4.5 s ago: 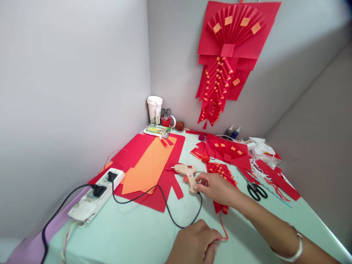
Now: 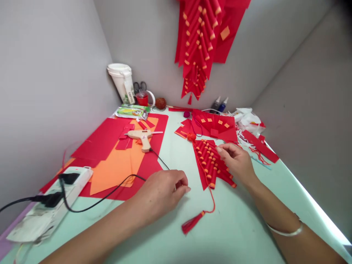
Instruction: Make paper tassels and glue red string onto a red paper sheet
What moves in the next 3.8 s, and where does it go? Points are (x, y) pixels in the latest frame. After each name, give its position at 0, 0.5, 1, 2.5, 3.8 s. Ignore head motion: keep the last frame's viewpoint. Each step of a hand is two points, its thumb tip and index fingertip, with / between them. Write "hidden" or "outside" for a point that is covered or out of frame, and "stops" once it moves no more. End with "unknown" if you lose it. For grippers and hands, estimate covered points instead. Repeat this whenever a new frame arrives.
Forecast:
red paper tassel: (193, 222) (196, 220) (196, 191) (199, 190) (201, 192)
left hand: (186, 188)/(186, 193) (195, 224)/(190, 221) (203, 191)/(195, 197) (207, 197)/(203, 201) (205, 205)/(205, 207)
right hand: (218, 150)/(216, 152) (213, 171)/(212, 174) (223, 180)/(220, 188) (200, 188)/(200, 190) (199, 188)/(200, 193)

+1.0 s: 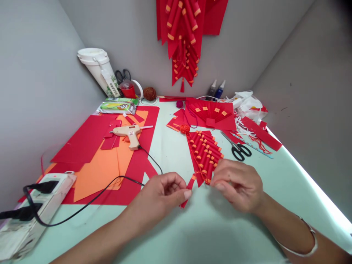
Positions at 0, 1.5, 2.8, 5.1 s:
left hand: (193, 193)/(185, 199) (198, 199)/(194, 202) (196, 206)/(196, 208) (194, 217)/(183, 209)
right hand: (214, 180)/(211, 190) (190, 190)/(191, 191) (188, 190)/(190, 194) unknown

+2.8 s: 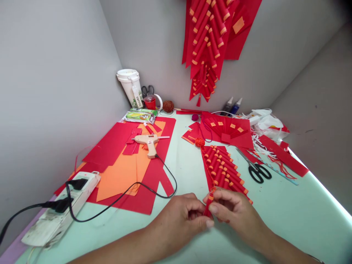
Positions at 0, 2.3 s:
red paper tassel: (209, 205) (201, 205)
left hand: (213, 225)/(213, 227) (211, 236)/(198, 225)

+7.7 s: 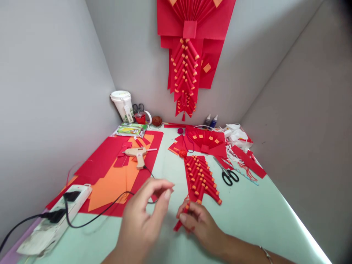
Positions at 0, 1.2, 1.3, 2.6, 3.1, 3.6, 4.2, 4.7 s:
red paper tassel: (182, 219) (181, 197) (183, 198) (185, 197) (186, 198) (184, 199) (182, 194) (184, 193)
left hand: (170, 192)/(172, 189) (186, 187)/(182, 191) (187, 188)/(184, 192) (187, 192)/(186, 192) (188, 192)/(187, 192) (187, 191)/(187, 193) (183, 194)/(185, 195) (182, 195)/(187, 189)
right hand: (181, 215)/(181, 220) (184, 196)/(183, 194) (186, 192)/(185, 194) (188, 192)/(187, 195) (188, 193)/(187, 195) stops

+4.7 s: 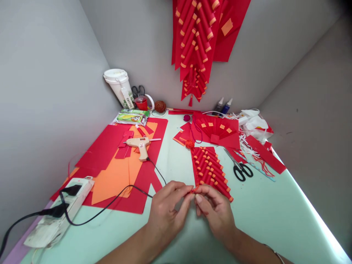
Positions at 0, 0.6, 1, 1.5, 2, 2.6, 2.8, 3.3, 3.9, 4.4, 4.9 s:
red paper tassel: (191, 192) (186, 194) (192, 196) (193, 197) (188, 195) (185, 189) (188, 204) (197, 207) (220, 220) (209, 218) (195, 220)
ball of red string: (190, 144) (190, 144) (190, 144) (190, 144) (190, 144) (190, 144) (190, 144) (190, 144) (193, 143) (168, 127) (170, 130)
left hand: (189, 195)/(195, 189) (188, 192)/(193, 191) (192, 195)/(197, 195) (192, 195)/(197, 198) (190, 193)/(193, 196) (185, 188)/(186, 190) (193, 195)/(188, 196) (198, 205)/(195, 213) (194, 144)/(196, 139) (171, 130)/(170, 125) (196, 142)/(194, 139)
right hand: (197, 195)/(193, 196) (207, 187)/(204, 189) (201, 188)/(197, 188) (199, 188)/(201, 195) (215, 178)/(213, 186) (187, 212)/(187, 208) (190, 205)/(193, 198) (192, 211)/(196, 208) (216, 222)/(212, 216) (209, 226)/(203, 222) (199, 233)/(192, 226)

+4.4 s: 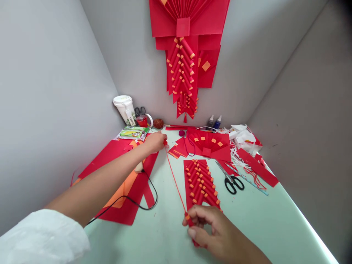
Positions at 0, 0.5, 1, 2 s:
red paper tassel: (191, 227) (181, 230) (177, 236) (175, 240)
left hand: (167, 145)/(166, 140) (189, 156)/(188, 152) (192, 156)/(191, 153) (193, 161)/(191, 158)
right hand: (191, 235)/(186, 231) (183, 244)/(177, 237) (181, 252)/(176, 245) (177, 257)/(174, 248)

